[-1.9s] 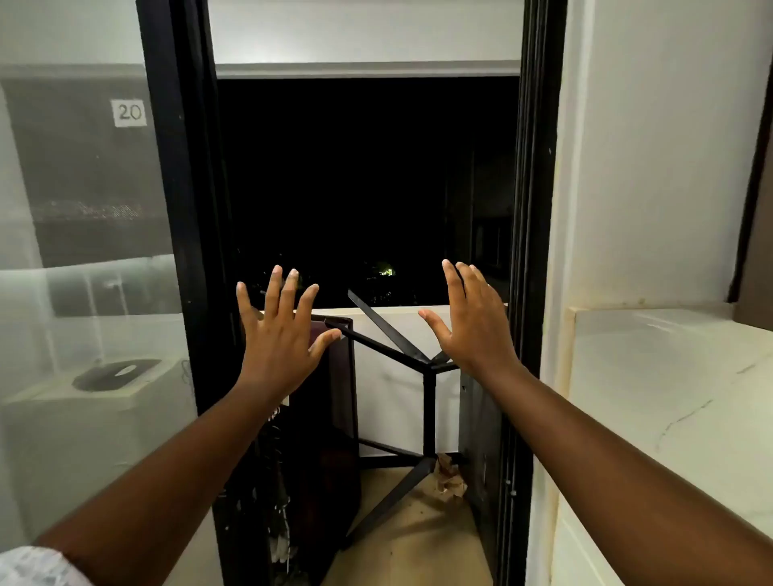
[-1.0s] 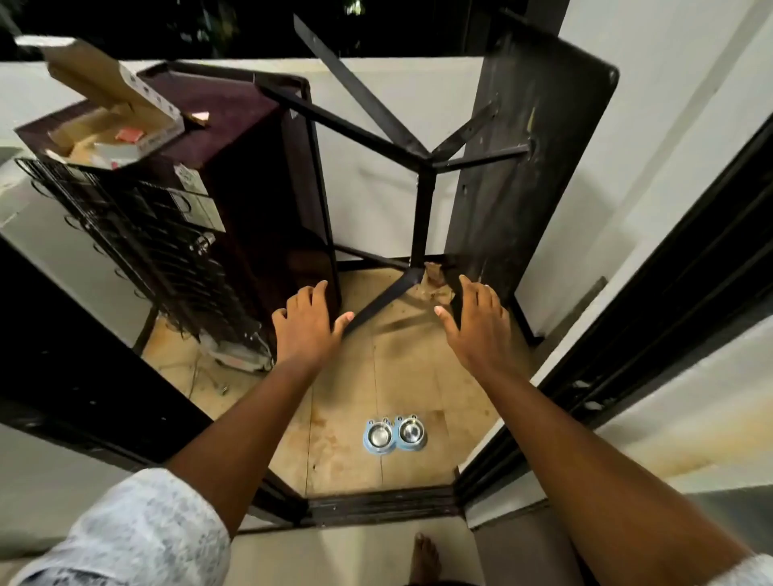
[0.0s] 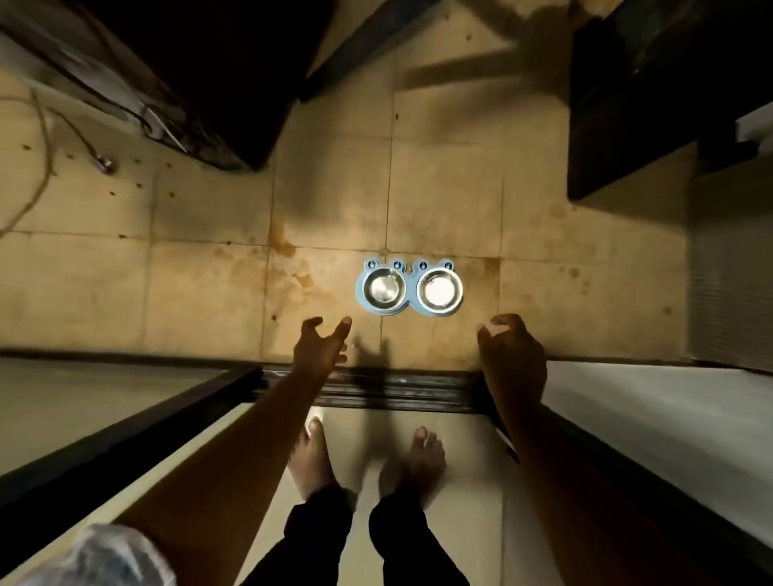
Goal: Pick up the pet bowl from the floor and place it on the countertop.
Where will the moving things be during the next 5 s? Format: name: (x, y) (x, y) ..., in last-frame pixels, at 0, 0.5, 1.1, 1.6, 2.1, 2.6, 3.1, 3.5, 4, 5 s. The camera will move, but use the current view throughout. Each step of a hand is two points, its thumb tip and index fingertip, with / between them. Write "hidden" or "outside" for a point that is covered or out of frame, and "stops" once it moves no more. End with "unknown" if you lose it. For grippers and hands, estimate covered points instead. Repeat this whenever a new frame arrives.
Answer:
small steel pet bowl: (384, 288) (384, 289) (371, 293) (64, 378) hidden hidden hidden hidden hidden hidden
small steel pet bowl: (440, 290) (438, 291) (433, 293) (492, 348) hidden hidden hidden hidden hidden hidden
left hand: (351, 318)/(324, 324) (375, 295)/(356, 299) (359, 303)/(349, 291) (87, 418)/(50, 343) unknown
right hand: (480, 324)/(491, 322) (442, 298)/(461, 295) (444, 305)/(454, 299) (560, 407)/(564, 357) unknown

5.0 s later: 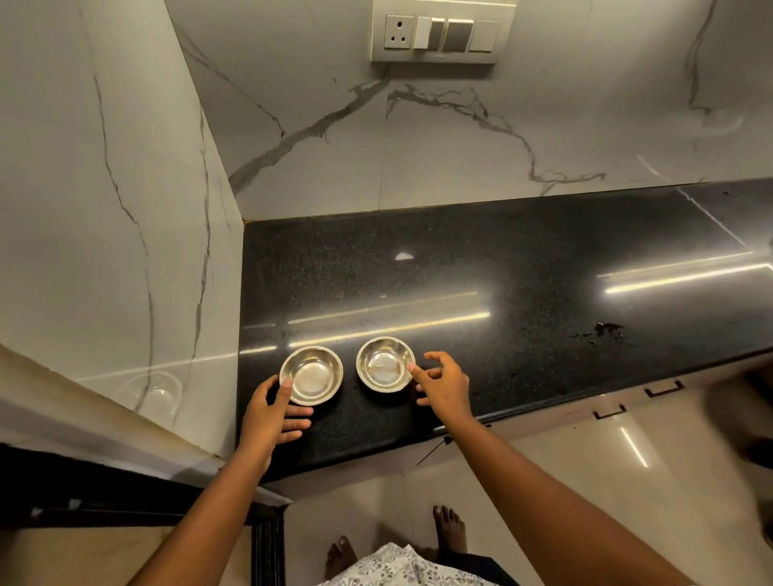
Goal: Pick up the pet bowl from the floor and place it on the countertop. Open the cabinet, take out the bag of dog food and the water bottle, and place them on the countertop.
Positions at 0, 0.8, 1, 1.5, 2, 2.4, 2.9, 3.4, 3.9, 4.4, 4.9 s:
small steel pet bowl: (312, 375) (344, 364) stops
left hand: (289, 379)/(282, 379) (373, 249)/(361, 252) (433, 174)/(410, 171) outside outside outside outside outside outside outside outside
right hand: (412, 366)/(426, 358) (481, 230)/(492, 210) (519, 154)/(538, 125) outside outside outside outside outside outside outside outside

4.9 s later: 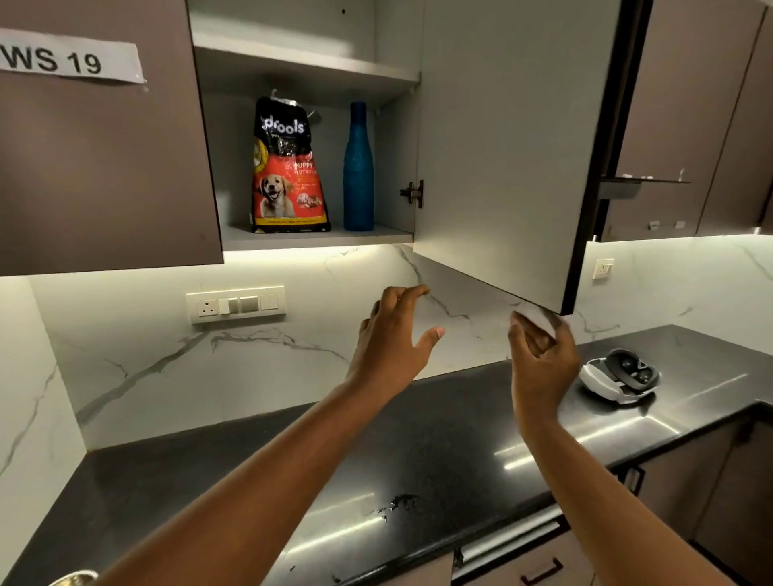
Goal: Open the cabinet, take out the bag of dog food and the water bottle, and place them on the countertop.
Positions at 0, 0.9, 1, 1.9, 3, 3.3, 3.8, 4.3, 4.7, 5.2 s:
red and black dog food bag: (287, 167) (287, 167) (287, 167) (288, 164) (257, 361) (266, 449) (272, 488) stops
left hand: (442, 325)/(425, 283) (280, 215)/(256, 193) (283, 213)/(255, 191) (285, 216)/(263, 192) (247, 432)/(221, 386) (248, 518)/(231, 466) (247, 552)/(244, 496) (233, 391)/(224, 363) (281, 268)/(278, 246) (318, 195)/(314, 180)
right hand: (511, 324)/(530, 314) (310, 213)/(328, 206) (306, 213)/(328, 201) (301, 213)/(317, 190) (279, 424)/(298, 367) (282, 507)/(299, 448) (292, 543)/(303, 476) (304, 388)/(313, 363) (305, 259)/(322, 244) (344, 183)/(380, 160)

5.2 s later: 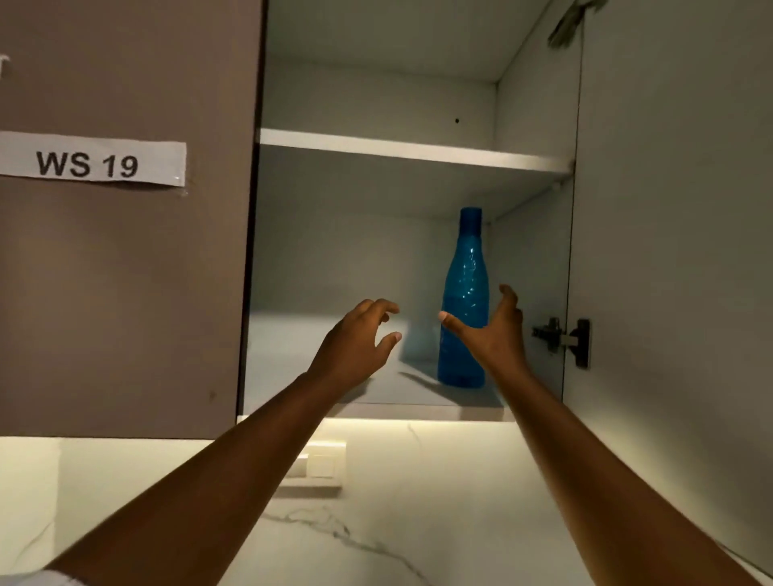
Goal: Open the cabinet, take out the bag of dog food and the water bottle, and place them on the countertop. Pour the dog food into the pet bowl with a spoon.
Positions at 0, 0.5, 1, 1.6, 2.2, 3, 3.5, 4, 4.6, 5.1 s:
blue plastic water bottle: (465, 300) (466, 300) (453, 314) outside outside outside stops
left hand: (400, 334)/(396, 310) (381, 344)/(375, 316) (355, 403)/(353, 360) outside outside outside outside outside outside outside
right hand: (442, 316)/(500, 284) (443, 326)/(486, 298) (417, 360)/(483, 316) outside outside outside outside outside outside outside

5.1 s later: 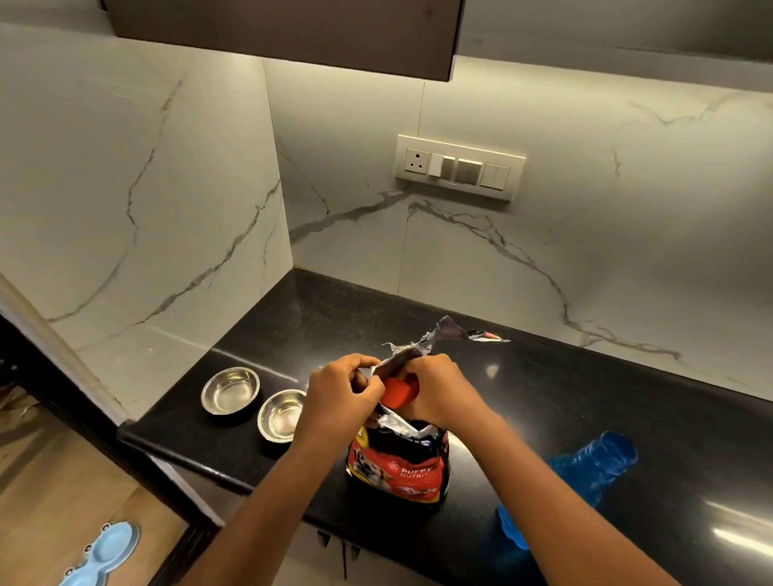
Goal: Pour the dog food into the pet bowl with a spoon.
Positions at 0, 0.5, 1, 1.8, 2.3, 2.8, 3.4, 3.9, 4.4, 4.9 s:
red and black dog food bag: (400, 447) (399, 460) (395, 467) (398, 440) stops
red plastic scoop: (399, 391) (395, 398) (395, 418) (417, 398) (343, 340) (228, 344) (251, 373) (252, 370) (228, 361) (242, 353)
left hand: (376, 380)/(381, 365) (365, 402)/(375, 383) (360, 410)/(367, 391) (338, 356)/(341, 361) (254, 340)/(264, 326) (162, 343)/(161, 334) (198, 394)/(194, 388) (201, 392)/(208, 390) (195, 382)/(206, 376) (197, 388)/(207, 381)
right hand: (392, 406)/(397, 386) (395, 413)/(396, 387) (385, 422)/(400, 414) (446, 397)/(449, 396) (370, 349)/(377, 343) (247, 349)/(252, 350) (260, 373)/(271, 376) (251, 370)/(264, 371) (205, 377)/(230, 349) (225, 361)/(252, 341)

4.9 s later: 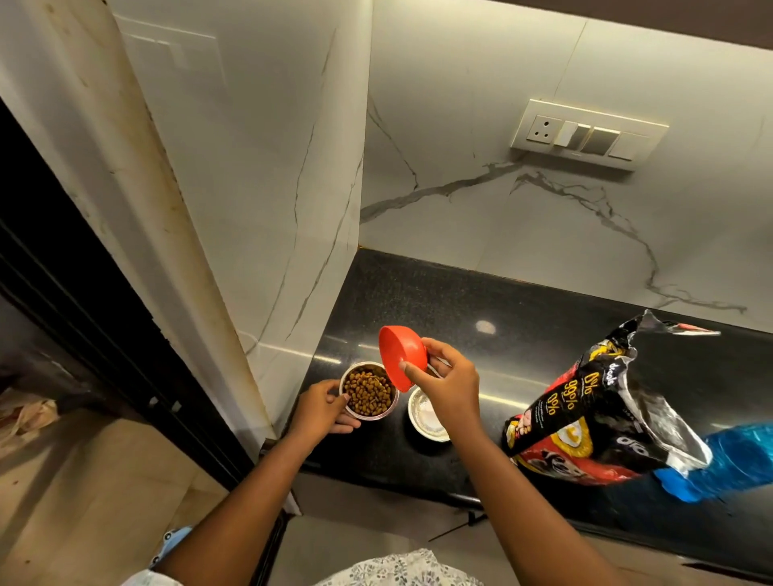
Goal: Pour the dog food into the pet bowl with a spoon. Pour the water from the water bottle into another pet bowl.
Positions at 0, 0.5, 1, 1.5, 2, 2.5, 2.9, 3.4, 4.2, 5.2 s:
blue plastic water bottle: (728, 463) (728, 463) (728, 463) (728, 463) (728, 463) (728, 463) (728, 463) (729, 449) (590, 504) (517, 515)
red plastic scoop: (402, 356) (416, 373) (473, 361) (699, 352) (628, 404) stops
left hand: (345, 397)/(347, 388) (349, 403)/(342, 396) (442, 365)/(431, 337) (624, 360)/(614, 347) (694, 376)/(694, 360) outside outside (724, 503)/(711, 480) (443, 459)/(421, 449) (418, 429)/(415, 415)
right hand: (404, 369)/(421, 344) (422, 381)/(436, 366) (493, 367)/(517, 354) outside (676, 384)/(676, 374) outside outside (738, 475)/(760, 446) (602, 556)/(611, 481) (507, 535)/(517, 483)

